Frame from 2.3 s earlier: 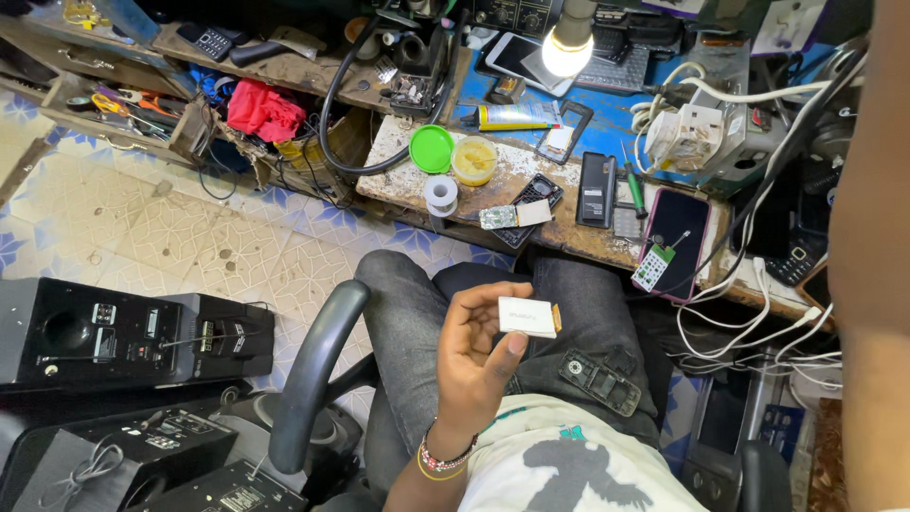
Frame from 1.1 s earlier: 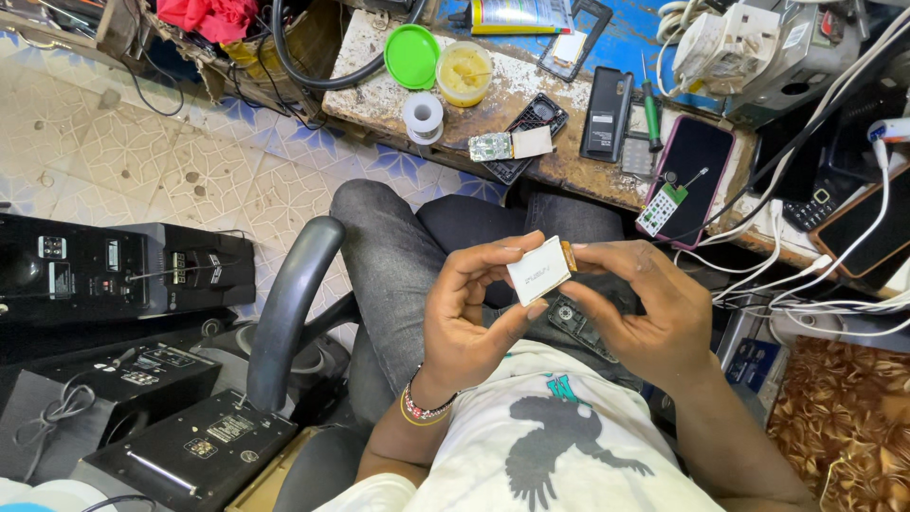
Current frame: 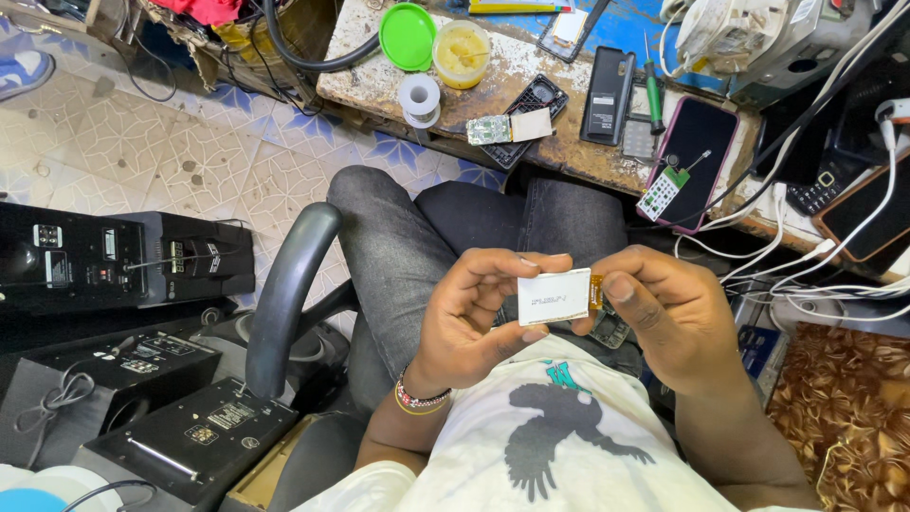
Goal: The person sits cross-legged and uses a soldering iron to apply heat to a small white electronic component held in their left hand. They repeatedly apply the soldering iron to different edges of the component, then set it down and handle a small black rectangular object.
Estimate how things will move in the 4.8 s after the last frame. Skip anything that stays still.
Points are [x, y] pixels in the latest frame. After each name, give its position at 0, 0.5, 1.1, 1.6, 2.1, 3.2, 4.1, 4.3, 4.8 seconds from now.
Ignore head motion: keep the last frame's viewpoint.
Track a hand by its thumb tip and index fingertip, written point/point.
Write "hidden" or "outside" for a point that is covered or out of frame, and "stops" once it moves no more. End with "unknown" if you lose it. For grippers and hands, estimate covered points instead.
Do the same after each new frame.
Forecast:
small white-backed LCD screen: [556, 296] [549, 301] [542, 299] [560, 265] [554, 282] [534, 310] [519, 274] [518, 272] [510, 278]
left hand: [551, 335]/[536, 274] [530, 333]/[530, 266] [518, 329]/[530, 252] [538, 295]/[542, 257] [511, 285]/[515, 254] [500, 303]/[568, 267] [482, 261]/[555, 242] [481, 260]/[552, 239] [477, 266]/[553, 244]
right hand: [609, 277]/[579, 300] [609, 296]/[579, 312] [583, 309]/[586, 276] [599, 278]/[593, 264] [565, 324]/[565, 303] [566, 355]/[562, 341] [489, 378]/[493, 294] [488, 381]/[492, 291] [495, 374]/[503, 278]

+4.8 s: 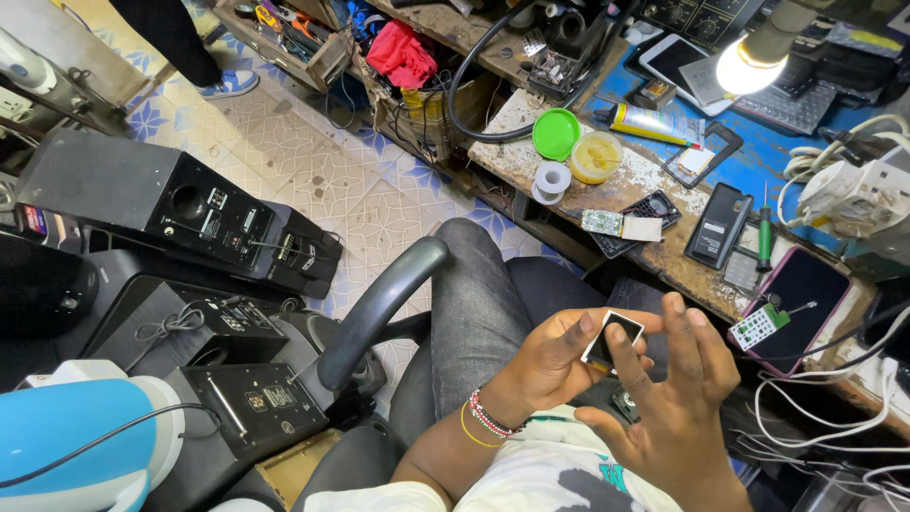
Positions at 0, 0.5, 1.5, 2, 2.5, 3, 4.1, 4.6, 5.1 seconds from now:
small white-backed LCD screen: [611, 338] [617, 336] [618, 358] [626, 347] [620, 353] [627, 350] [619, 348] [585, 337] [597, 340]
left hand: [590, 316]/[655, 324] [598, 320]/[653, 317] [618, 345]/[654, 320] [616, 338]/[653, 314] [621, 343]/[652, 317] [619, 341]/[648, 314] [604, 335]/[647, 316] [552, 320]/[633, 317] [571, 320]/[642, 318]
right hand: [577, 418]/[611, 333] [571, 442]/[620, 338] [582, 432]/[638, 320] [594, 432]/[665, 310] [581, 434]/[639, 318] [595, 417]/[656, 303] [642, 409]/[693, 312] [717, 414]/[692, 346] [707, 412]/[664, 344]

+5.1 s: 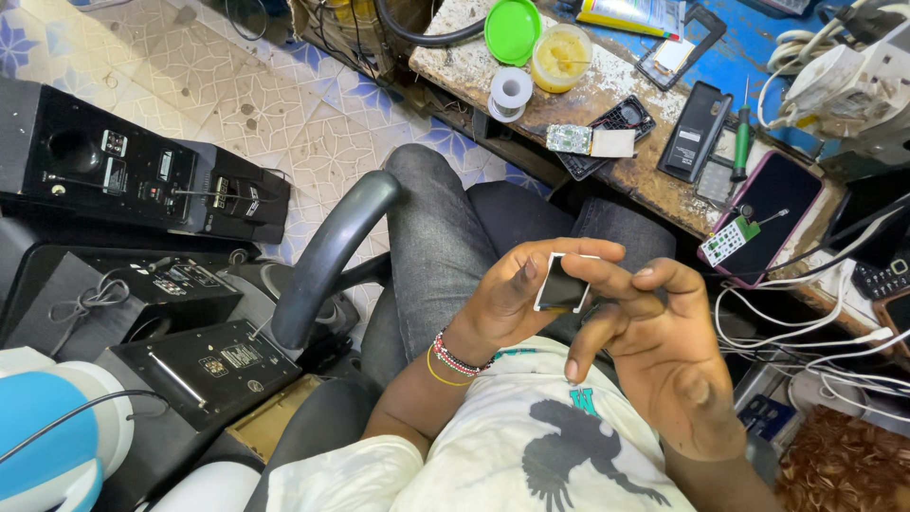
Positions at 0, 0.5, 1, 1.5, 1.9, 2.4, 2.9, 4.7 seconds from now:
small white-backed LCD screen: [564, 282] [567, 276] [572, 308] [573, 310] [581, 267] outside outside hidden
left hand: [534, 264]/[614, 251] [531, 258]/[611, 250] [534, 289]/[623, 285] [539, 286]/[626, 284] [538, 230]/[618, 206] [529, 170]/[547, 172] [537, 170]/[552, 172] [521, 177]/[532, 175]
right hand: [693, 375]/[642, 290] [655, 410]/[629, 296] [662, 360]/[677, 293] [627, 342]/[612, 329] [606, 278]/[602, 279] outside outside unknown

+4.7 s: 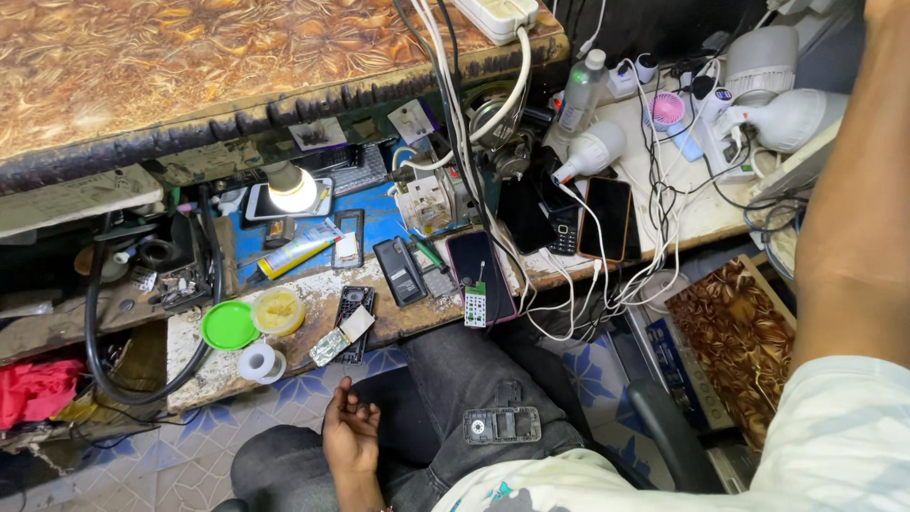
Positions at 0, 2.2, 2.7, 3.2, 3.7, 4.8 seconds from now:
black phone housing frame: [502, 425] [502, 425] [502, 425] [502, 425] [503, 425] [479, 422]
left hand: [338, 391]/[346, 381] [343, 395]/[352, 381] [347, 396]/[355, 385] [412, 395]/[424, 406] [465, 427]/[468, 419] [466, 401]/[463, 381]

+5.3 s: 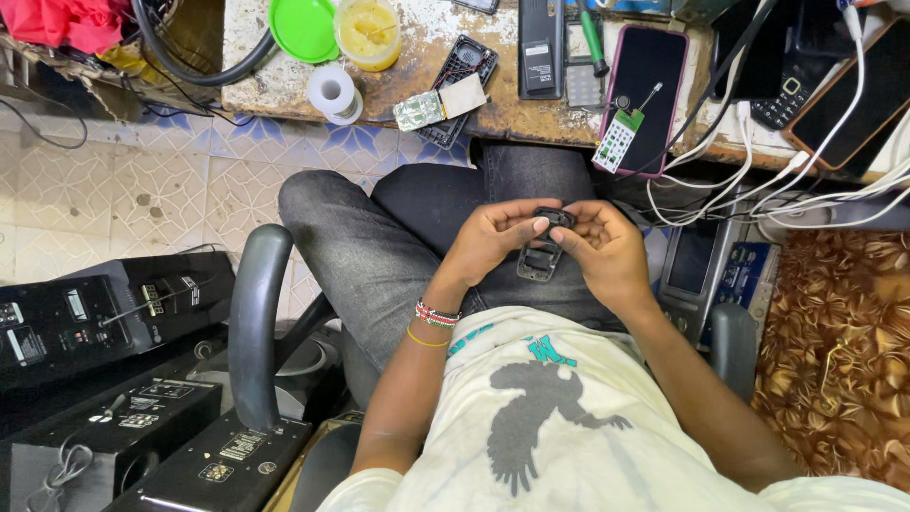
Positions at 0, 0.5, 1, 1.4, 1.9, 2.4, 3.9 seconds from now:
black phone housing frame: [543, 245] [545, 244] [542, 244] [515, 234] [557, 176] [585, 160] [521, 103]
green and white keypad circuit board: [619, 141] [619, 141] [619, 141] [619, 141] [619, 141] [627, 135] [570, 82]
left hand: [549, 224]/[557, 200] [552, 227]/[558, 201] [552, 228]/[557, 202] [523, 204]/[530, 184] [604, 169]/[579, 163] [626, 161]/[599, 157] [569, 98]/[541, 97]
right hand: [554, 232]/[567, 208] [556, 227]/[568, 211] [557, 225]/[564, 213] [589, 204]/[575, 205] [594, 205]/[574, 216] [595, 206]/[579, 222] [614, 192]/[595, 198]

